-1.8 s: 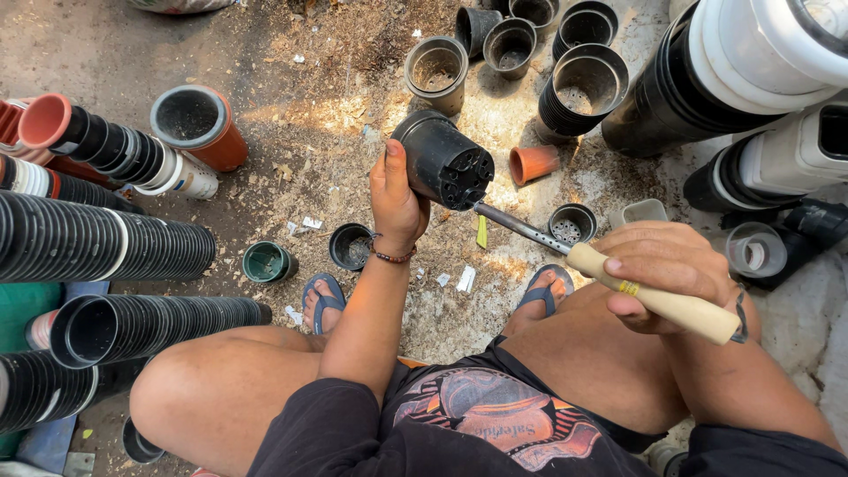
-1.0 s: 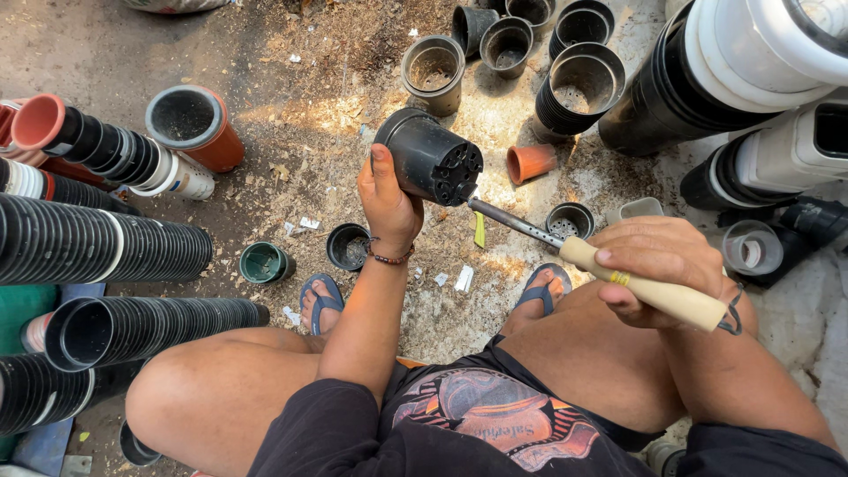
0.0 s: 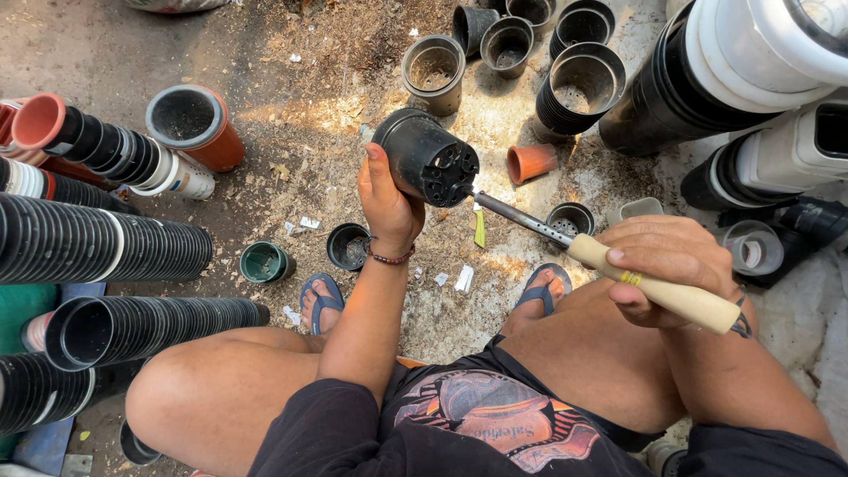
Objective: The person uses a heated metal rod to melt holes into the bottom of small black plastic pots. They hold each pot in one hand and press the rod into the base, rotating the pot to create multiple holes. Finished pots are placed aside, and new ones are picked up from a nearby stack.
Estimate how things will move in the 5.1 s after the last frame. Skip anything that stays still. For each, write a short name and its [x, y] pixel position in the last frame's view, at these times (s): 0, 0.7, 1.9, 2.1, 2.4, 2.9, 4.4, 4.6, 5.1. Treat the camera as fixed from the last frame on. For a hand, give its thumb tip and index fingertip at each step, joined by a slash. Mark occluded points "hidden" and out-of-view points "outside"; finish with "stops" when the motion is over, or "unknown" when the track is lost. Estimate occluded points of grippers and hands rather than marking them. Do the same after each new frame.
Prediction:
soldering iron with wooden handle: [602, 260] [606, 252] [592, 259] [597, 257] [590, 264] [591, 271] [582, 272] [587, 269] [595, 273]
left hand: [364, 149]/[403, 133] [372, 152]/[407, 140] [367, 151]/[406, 138] [367, 150]/[404, 136] [368, 149]/[406, 137] [372, 148]/[408, 138] [382, 149]/[415, 141] [382, 148]/[416, 141] [385, 152]/[418, 149]
right hand: [610, 290]/[617, 253] [616, 280]/[626, 240] [596, 287]/[604, 252] [600, 280]/[609, 249] [589, 296]/[601, 260] [600, 305]/[606, 266] [583, 302]/[593, 267] [592, 303]/[595, 266] [604, 307]/[606, 269]

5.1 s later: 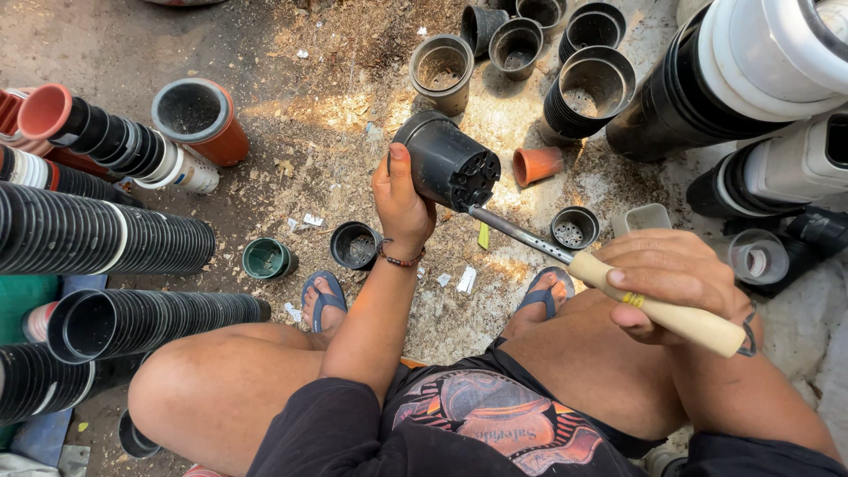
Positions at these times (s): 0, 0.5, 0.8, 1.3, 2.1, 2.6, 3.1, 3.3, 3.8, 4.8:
soldering iron with wooden handle: [602, 276] [603, 273] [598, 277] [601, 276] [615, 276] [604, 279] [600, 269] [597, 267] [634, 251] [634, 257]
left hand: [391, 149]/[424, 148] [395, 151]/[429, 151] [400, 152]/[432, 154] [397, 154]/[430, 151] [401, 157]/[433, 159] [406, 156]/[438, 158] [402, 149]/[435, 144] [398, 147]/[433, 138] stops
right hand: [610, 311]/[613, 273] [609, 307]/[619, 269] [603, 318]/[609, 277] [606, 318]/[614, 277] [629, 324]/[633, 275] [617, 323]/[624, 280] [604, 306]/[610, 264] [598, 306]/[611, 266] [658, 296]/[661, 244] [659, 301]/[661, 250]

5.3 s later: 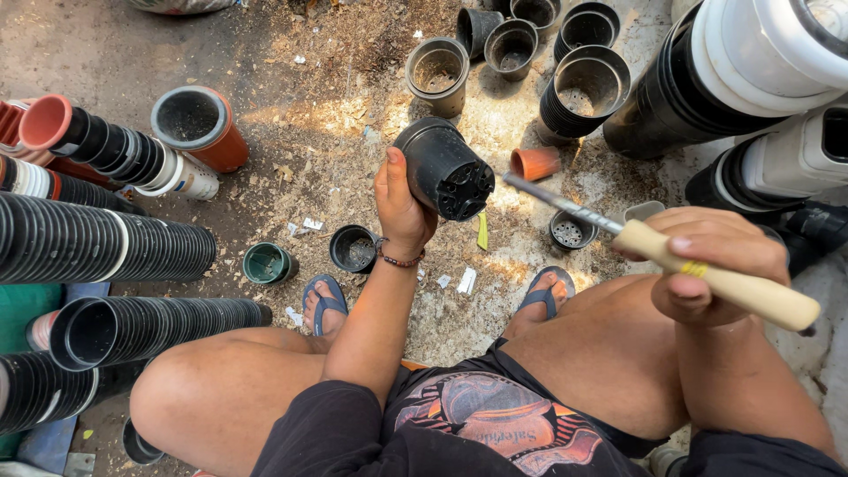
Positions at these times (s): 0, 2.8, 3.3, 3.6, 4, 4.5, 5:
soldering iron with wooden handle: [652, 245] hidden hidden hidden [699, 51] [771, 72] [799, 68]
small black plastic pot: [444, 168] [163, 285] [93, 320] stops
small black plastic pot: [354, 248] [354, 248] [354, 248] [366, 224] [365, 226] [368, 231] [358, 231]
left hand: [388, 153]/[422, 145] [202, 304]/[160, 308] [197, 258]/[183, 259] [370, 252]/[370, 244] [373, 255]/[369, 260] [366, 259]/[367, 257] [359, 252]/[360, 250]

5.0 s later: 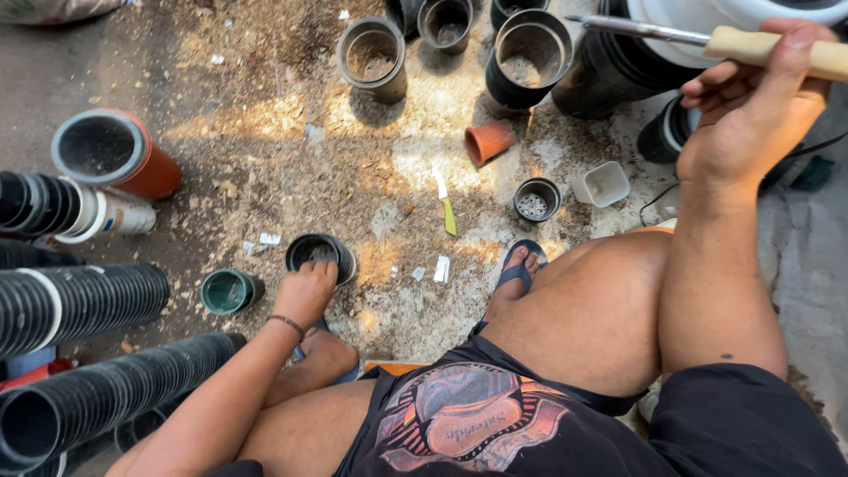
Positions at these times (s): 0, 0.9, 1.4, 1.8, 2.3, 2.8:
soldering iron with wooden handle: [735, 44] [708, 17] [736, 28] [628, 133] [584, 209] [594, 216]
small black plastic pot: [319, 258] [415, 157] [399, 134] [368, 131] [358, 180] [376, 187]
left hand: [325, 278]/[325, 276] [395, 147]/[414, 145] [365, 122]/[382, 119] [316, 133]/[331, 116] [298, 173]/[317, 153] [314, 179]/[334, 160]
right hand: [805, 58]/[766, 49] [765, 58]/[721, 66] [766, 67]/[722, 78] [709, 138]/[664, 136] [634, 220]/[617, 191] [653, 234]/[633, 202]

